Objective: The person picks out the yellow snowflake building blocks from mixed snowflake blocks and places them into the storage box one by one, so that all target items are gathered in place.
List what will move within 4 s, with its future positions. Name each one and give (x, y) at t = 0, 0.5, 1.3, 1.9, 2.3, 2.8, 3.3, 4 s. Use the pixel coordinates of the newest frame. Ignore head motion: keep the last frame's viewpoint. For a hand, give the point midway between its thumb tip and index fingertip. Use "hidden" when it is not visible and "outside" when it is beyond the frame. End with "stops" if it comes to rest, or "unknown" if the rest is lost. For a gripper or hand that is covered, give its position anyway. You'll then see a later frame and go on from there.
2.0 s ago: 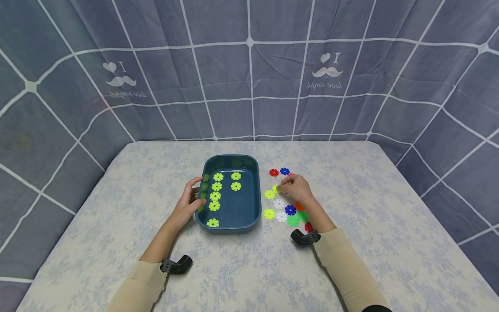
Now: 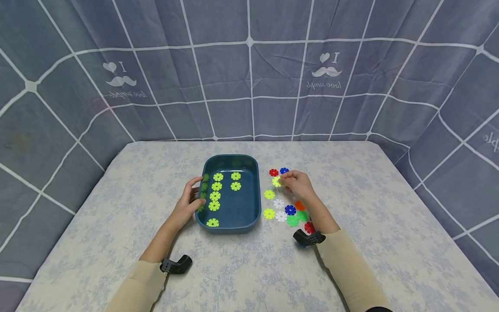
yellow snowflake block: (277, 181) (274, 179) (263, 180) (250, 183) (243, 185) (236, 186) (231, 189) (232, 194)
right hand: (278, 179) (274, 177) (263, 177) (251, 181) (243, 183) (235, 184) (229, 185) (229, 190)

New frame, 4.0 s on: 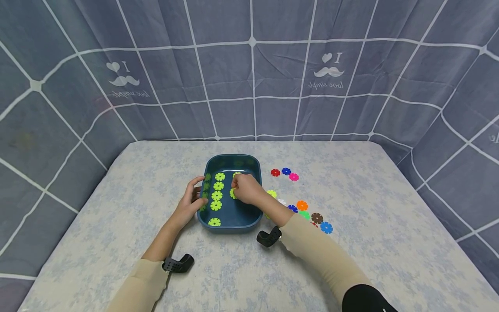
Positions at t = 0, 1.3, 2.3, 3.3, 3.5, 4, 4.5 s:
right hand: (231, 190) (232, 193) (231, 189) (242, 182) (246, 180) (258, 179) (266, 183)

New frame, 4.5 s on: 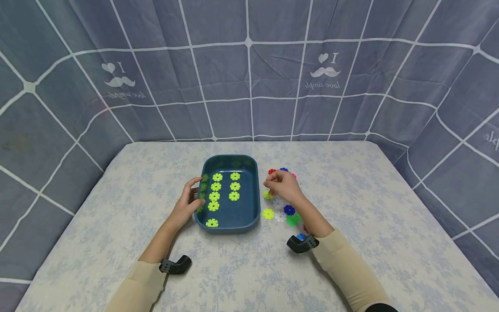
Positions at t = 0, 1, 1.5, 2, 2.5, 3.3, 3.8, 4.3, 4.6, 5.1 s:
yellow snowflake block: (267, 195) (268, 195) (268, 194) (268, 192) (268, 193) (268, 190) (267, 186) (263, 184) (259, 185) (253, 186)
right hand: (263, 183) (269, 192) (266, 196) (266, 195) (267, 191) (267, 187) (266, 183) (261, 181) (259, 181) (252, 182)

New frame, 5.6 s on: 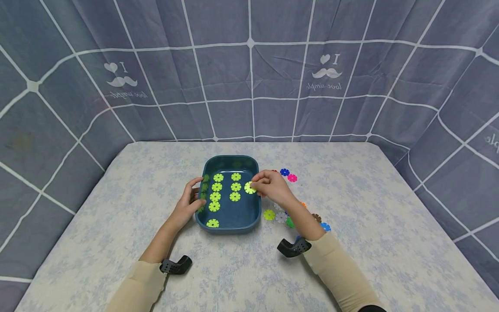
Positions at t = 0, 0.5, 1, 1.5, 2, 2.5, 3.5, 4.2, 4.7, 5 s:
yellow snowflake block: (250, 187) (245, 188) (237, 191) (232, 193) (231, 197) (232, 204) stops
right hand: (249, 184) (243, 184) (237, 187) (231, 189) (227, 193) (227, 201) (228, 207) (226, 200) (233, 194) (239, 190)

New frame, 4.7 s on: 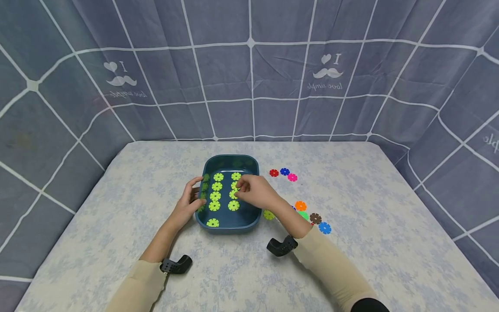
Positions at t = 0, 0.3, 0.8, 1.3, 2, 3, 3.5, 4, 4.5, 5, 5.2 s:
yellow snowflake block: (269, 215) (269, 215) (269, 215) (269, 215) (269, 215) (269, 213) (269, 213) (271, 207) (274, 199) (270, 198) (268, 198)
right hand: (233, 193) (239, 190) (250, 191) (261, 193) (264, 203) (264, 216) (263, 214) (266, 204) (270, 194) (266, 193) (263, 193)

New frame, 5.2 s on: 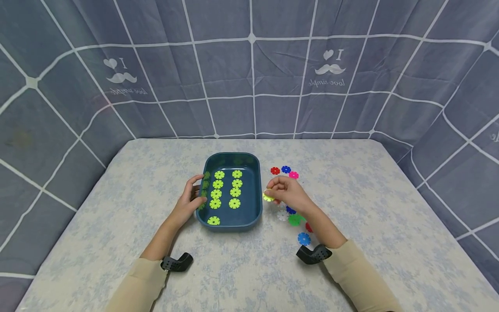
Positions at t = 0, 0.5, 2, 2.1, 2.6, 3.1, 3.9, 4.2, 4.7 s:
yellow snowflake block: (268, 197) (258, 196) (237, 203) (236, 203) (230, 207) (229, 215) stops
right hand: (264, 191) (254, 191) (232, 197) (231, 198) (223, 205) (222, 215) (226, 222) (227, 221) (230, 218)

